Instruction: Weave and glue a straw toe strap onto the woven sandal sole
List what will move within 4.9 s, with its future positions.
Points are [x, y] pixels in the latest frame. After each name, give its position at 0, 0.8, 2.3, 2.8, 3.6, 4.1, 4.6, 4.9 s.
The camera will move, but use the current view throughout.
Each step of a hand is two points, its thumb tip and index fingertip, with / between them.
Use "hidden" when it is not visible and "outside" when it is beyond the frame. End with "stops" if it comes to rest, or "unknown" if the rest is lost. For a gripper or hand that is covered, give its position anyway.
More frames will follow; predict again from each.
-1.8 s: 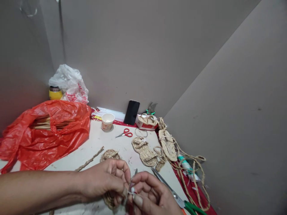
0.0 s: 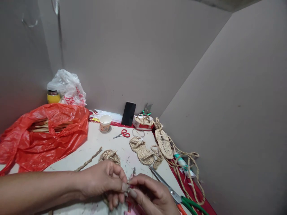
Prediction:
left hand: [131, 191]/[127, 190] [122, 186]/[123, 186] [101, 139]/[102, 142] [101, 138]/[101, 139] [124, 155]/[126, 163] [131, 184]/[140, 201] unknown
right hand: [130, 191]/[128, 189] [146, 170]/[143, 173] unknown

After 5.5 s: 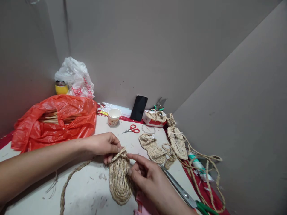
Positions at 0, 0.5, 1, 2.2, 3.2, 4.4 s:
woven straw sandal with toe strap: [120, 176] [119, 180] [120, 181] [119, 184] [121, 180] [107, 180]
round red bead: hidden hidden [132, 162] [125, 161] [142, 153] [136, 151]
left hand: [122, 152]/[122, 158] [124, 158]/[121, 157] [123, 164]/[123, 159] [119, 167]/[126, 163] [118, 162]/[126, 154] [118, 161]/[122, 156]
right hand: [128, 170]/[124, 158] [129, 170]/[124, 162] [132, 164]/[132, 164] [126, 161]/[123, 162] [143, 154]/[139, 153] [110, 114]/[113, 114]

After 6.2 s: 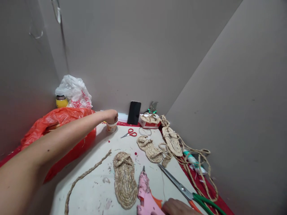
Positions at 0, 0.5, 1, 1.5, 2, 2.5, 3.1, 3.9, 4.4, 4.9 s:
pink hot glue gun: [146, 197] [176, 185] [216, 169] [166, 156] [166, 161] [163, 173] [162, 177] [144, 147] [153, 151] hidden
small white bead: hidden [113, 115] [121, 127] [135, 157] [140, 161] [119, 149] [122, 156] [126, 159] hidden hidden
left hand: [117, 123]/[116, 121] [116, 117]/[115, 117] [123, 129]/[123, 128] [142, 152]/[137, 154] [147, 161]/[140, 158] [120, 151]/[121, 152] [121, 160]/[121, 161] [127, 162]/[124, 164] [127, 166]/[125, 163] [126, 167]/[126, 162]

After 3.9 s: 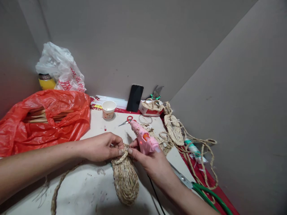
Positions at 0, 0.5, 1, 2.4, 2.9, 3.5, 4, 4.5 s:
pink hot glue gun: [144, 138] [156, 143] hidden [151, 174] [164, 176] [179, 176] [138, 146] [133, 143]
left hand: [124, 155]/[120, 156] [123, 159]/[122, 155] [123, 159]/[122, 154] [123, 160]/[123, 152] [121, 161]/[120, 155] [125, 159]/[122, 155] [122, 161]/[121, 156] [119, 160]/[120, 155]
right hand: [129, 147]/[134, 148] [140, 150]/[141, 148] unknown

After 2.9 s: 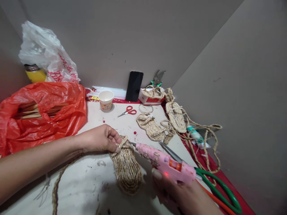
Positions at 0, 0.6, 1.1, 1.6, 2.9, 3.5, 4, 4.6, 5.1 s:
woven straw sandal with toe strap: [126, 166] [127, 166] [127, 167] [126, 168] [121, 162] stops
pink hot glue gun: [166, 165] [181, 165] [137, 137] [132, 134] [219, 166] [178, 150] [153, 151] hidden hidden
left hand: [120, 153]/[119, 146] [124, 151]/[121, 146] [122, 152]/[120, 147] [118, 152]/[119, 147] [112, 115]/[109, 122] [109, 119]/[106, 124] [109, 147]/[120, 129] [112, 144]/[122, 128] [114, 143]/[122, 127]
right hand: [150, 169]/[164, 194] [157, 166]/[165, 183] [126, 146]/[131, 147] [124, 145]/[126, 145] [178, 162]/[180, 170] [151, 152]/[155, 154] [155, 158]/[154, 152] [129, 152]/[129, 153] [127, 146]/[125, 147]

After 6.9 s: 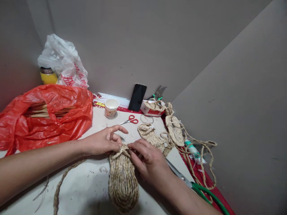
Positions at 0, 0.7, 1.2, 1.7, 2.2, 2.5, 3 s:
woven straw sandal with toe strap: [123, 178] [124, 173] [124, 176] [125, 178] [123, 165] [128, 163] [129, 165]
left hand: [119, 150]/[127, 135] [120, 151]/[128, 136] [122, 154]/[129, 133] [121, 152]/[130, 133] [120, 148]/[129, 128] [119, 140]/[126, 122] [129, 146]/[129, 136]
right hand: [133, 150]/[126, 148] [129, 158]/[125, 153] [127, 153]/[126, 153] [128, 154]/[127, 151] [129, 155]/[127, 136] [134, 150]/[134, 137] [138, 151]/[141, 136]

